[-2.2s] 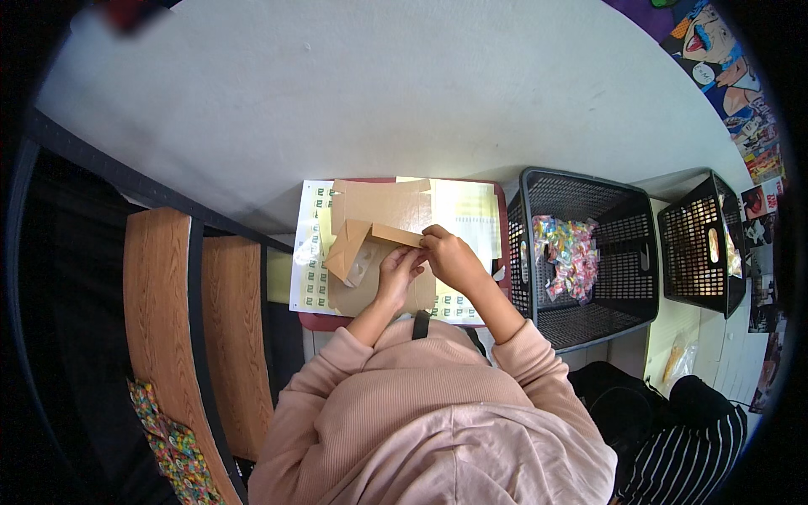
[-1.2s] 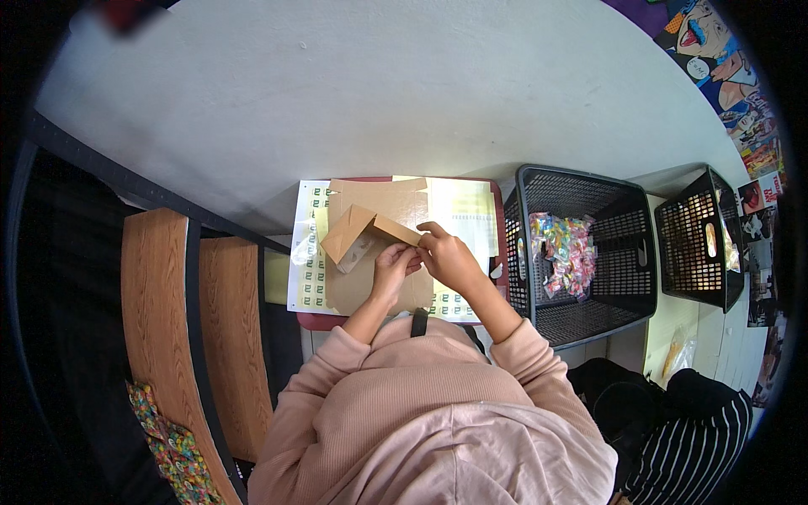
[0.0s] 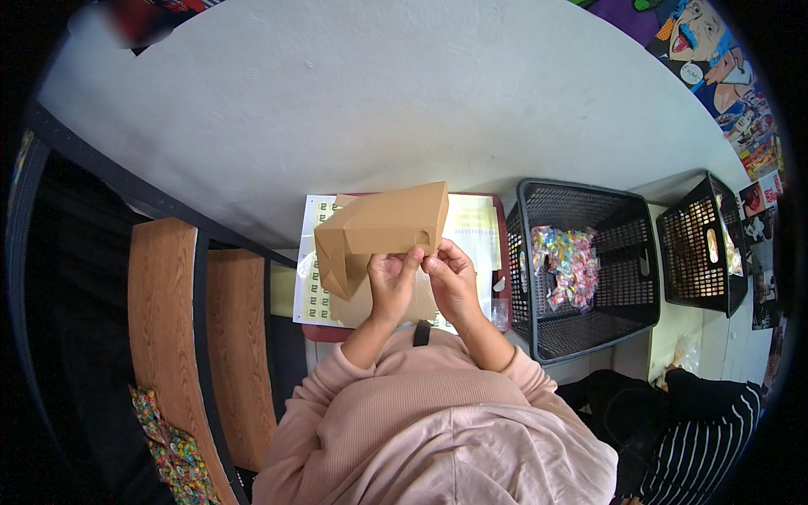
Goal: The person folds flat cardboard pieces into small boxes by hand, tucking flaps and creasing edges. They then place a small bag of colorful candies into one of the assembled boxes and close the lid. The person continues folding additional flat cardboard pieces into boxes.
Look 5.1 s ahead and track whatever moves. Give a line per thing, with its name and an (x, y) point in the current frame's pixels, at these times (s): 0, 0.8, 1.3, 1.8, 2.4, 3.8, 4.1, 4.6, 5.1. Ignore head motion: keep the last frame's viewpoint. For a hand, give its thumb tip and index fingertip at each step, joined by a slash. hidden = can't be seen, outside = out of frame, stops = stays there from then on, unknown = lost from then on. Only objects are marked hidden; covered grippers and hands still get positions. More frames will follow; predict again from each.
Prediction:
brown cardboard box: (376, 235) (388, 252) (390, 253) (388, 252) (388, 246) (389, 256) (391, 252) (387, 257) (388, 249)
left hand: (418, 250)/(413, 239) (423, 258)/(429, 259) (426, 258)/(428, 256) (423, 259)/(427, 255) (421, 259)/(427, 262) (418, 252)/(419, 249) stops

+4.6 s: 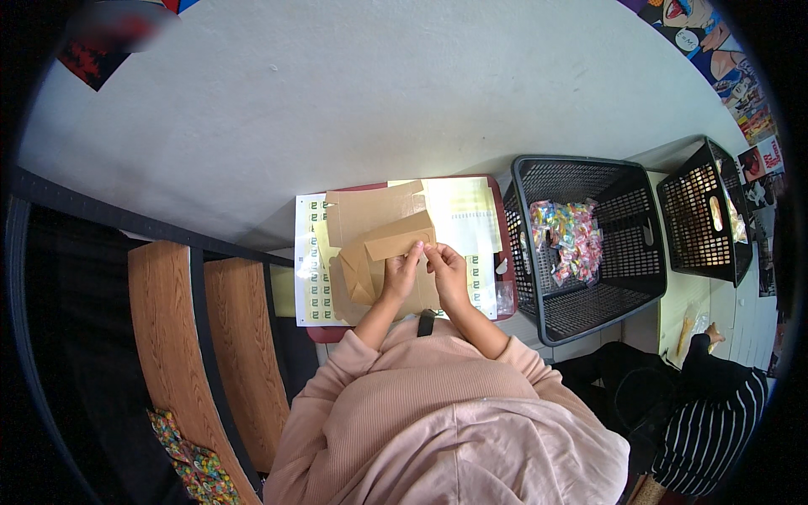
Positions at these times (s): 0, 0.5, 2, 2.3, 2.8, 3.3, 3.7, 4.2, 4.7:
brown cardboard box: (383, 252) (383, 245) (392, 263) (404, 254) (395, 269) (417, 248) (389, 235) (444, 288) (423, 333)
left hand: (418, 245)/(422, 247) (414, 243)/(420, 241) (412, 258)/(418, 254) (431, 289)/(435, 283) (391, 294)/(355, 259) (391, 283)/(364, 260) (365, 287)/(365, 264) (382, 313)/(393, 288) (378, 351)/(369, 332)
right hand: (426, 247)/(422, 250) (427, 247)/(422, 247) (427, 253)/(424, 257) (436, 239)/(432, 240) (415, 233)/(413, 239) (363, 274)/(370, 270) (458, 299)/(478, 255) (498, 254)/(482, 238) (455, 289)/(445, 280)

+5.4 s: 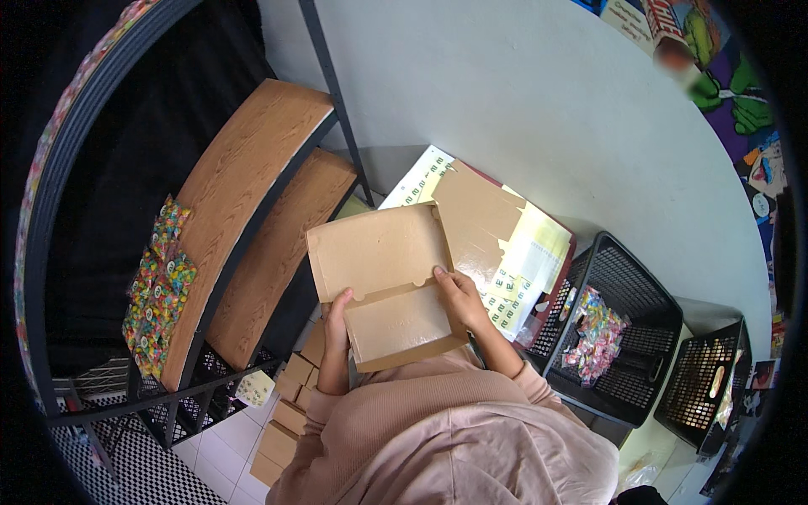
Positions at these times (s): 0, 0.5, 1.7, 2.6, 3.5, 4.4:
brown cardboard box: (389, 285) (347, 306) (228, 392) (212, 379) (202, 368) (213, 360)
bag of colorful candies: (170, 218) (170, 218) (177, 210) (200, 195) (210, 399) (241, 382)
bag of colorful candies: hidden hidden hidden (174, 223) (174, 223) (190, 204)
left hand: (349, 290)/(352, 281) (311, 320)/(315, 309) (251, 432)/(246, 414) (237, 420)/(234, 401) (230, 410)/(223, 389) (236, 399)/(234, 384)
right hand: (438, 269)/(432, 280) (375, 272)/(375, 280) (174, 199)/(199, 191) (210, 192)/(212, 180) (232, 389)/(197, 393) (187, 211)/(191, 196)

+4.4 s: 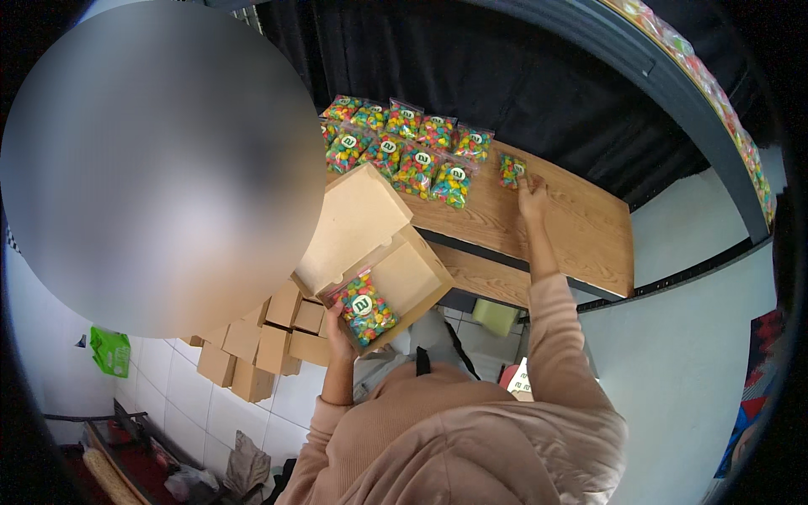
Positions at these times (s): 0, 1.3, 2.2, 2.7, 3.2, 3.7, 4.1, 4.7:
brown cardboard box: (369, 258) (360, 257) (358, 262) (353, 256) (348, 256) (358, 260) (398, 267) (500, 412)
bag of colorful candies: (364, 309) (364, 309) (361, 311) (354, 303) (351, 303) (353, 317) (383, 320) (482, 425)
bag of colorful candies: (511, 170) (398, 276) (401, 276) (393, 265) (390, 265) (406, 266) (445, 293) (497, 443)
bag of colorful candies: (452, 182) (452, 182) (452, 182) (452, 183) (429, 224) (377, 296) (418, 312) (479, 430)
left hand: (335, 302)/(346, 286) (335, 304)/(346, 289) (332, 303)/(349, 288) (326, 298)/(345, 285) (326, 297)/(343, 283) (333, 302)/(350, 288) (362, 301)/(380, 292) (466, 378)/(472, 382)
right hand: (512, 178)/(525, 176) (399, 272)/(403, 247) (401, 305)/(402, 253) (455, 180)/(466, 183) (443, 230)/(446, 209) (381, 312)/(378, 269) (468, 296)/(485, 257) (542, 441)/(551, 419)

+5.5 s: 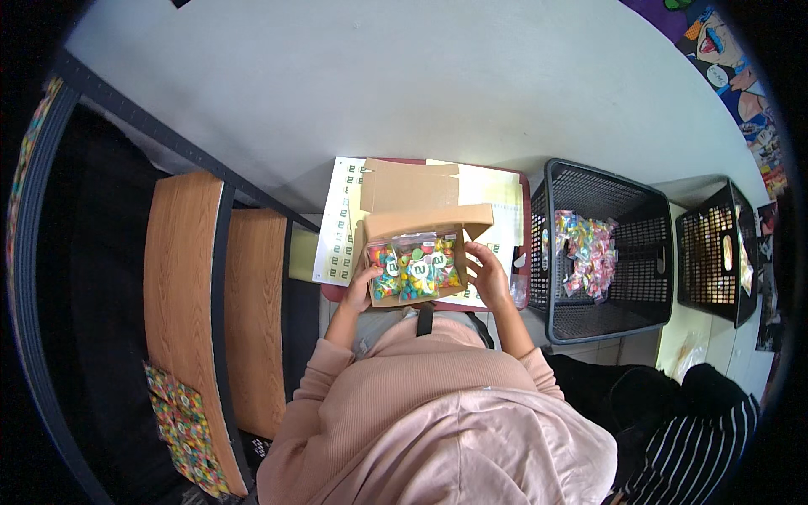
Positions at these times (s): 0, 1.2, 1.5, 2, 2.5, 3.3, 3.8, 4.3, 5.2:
brown cardboard box: (419, 254) (411, 257) (408, 260) (413, 236) (412, 229) stops
left hand: (380, 272)/(383, 254) (368, 264)/(374, 246) (374, 271)/(362, 262) (373, 247)/(375, 249) stops
right hand: (484, 248)/(468, 248) (449, 262)/(452, 253) (445, 274)/(451, 277) (452, 248)/(448, 253) (452, 241)/(447, 245) (453, 241)/(449, 245) (454, 242)/(448, 243) (452, 242)/(452, 243) (458, 241)/(454, 242)

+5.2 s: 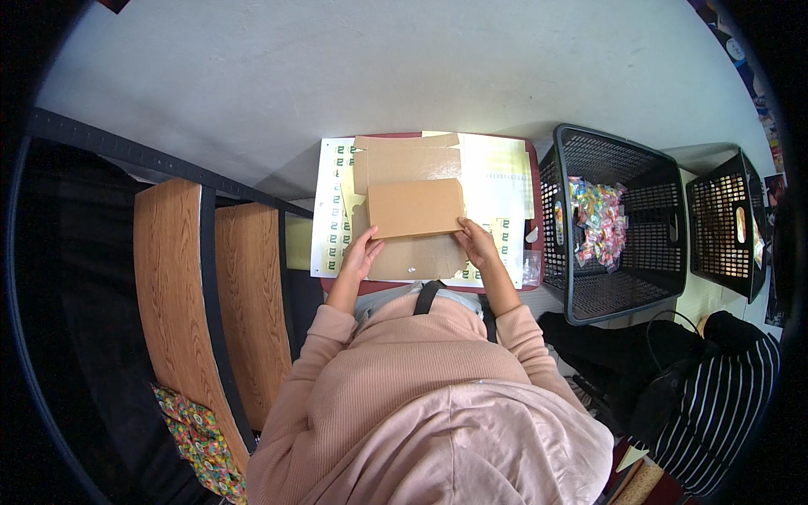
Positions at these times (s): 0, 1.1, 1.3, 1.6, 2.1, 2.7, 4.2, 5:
brown cardboard box: (415, 208) (413, 206) (413, 205) (414, 205) (411, 206) (415, 204) (174, 250) (169, 255)
left hand: (374, 228)/(374, 228) (372, 224)/(370, 228) (372, 222)/(370, 228) (375, 224)/(369, 227) (403, 224)/(385, 190) (387, 219)/(365, 196) (175, 259)/(161, 292) (366, 250)/(347, 240)
right hand: (463, 217)/(459, 218) (457, 219)/(453, 222) (456, 218)/(454, 221) (455, 220)/(457, 221) (423, 219)/(436, 186) (444, 202)/(464, 184) (430, 277)/(436, 263) (456, 256)/(472, 244)

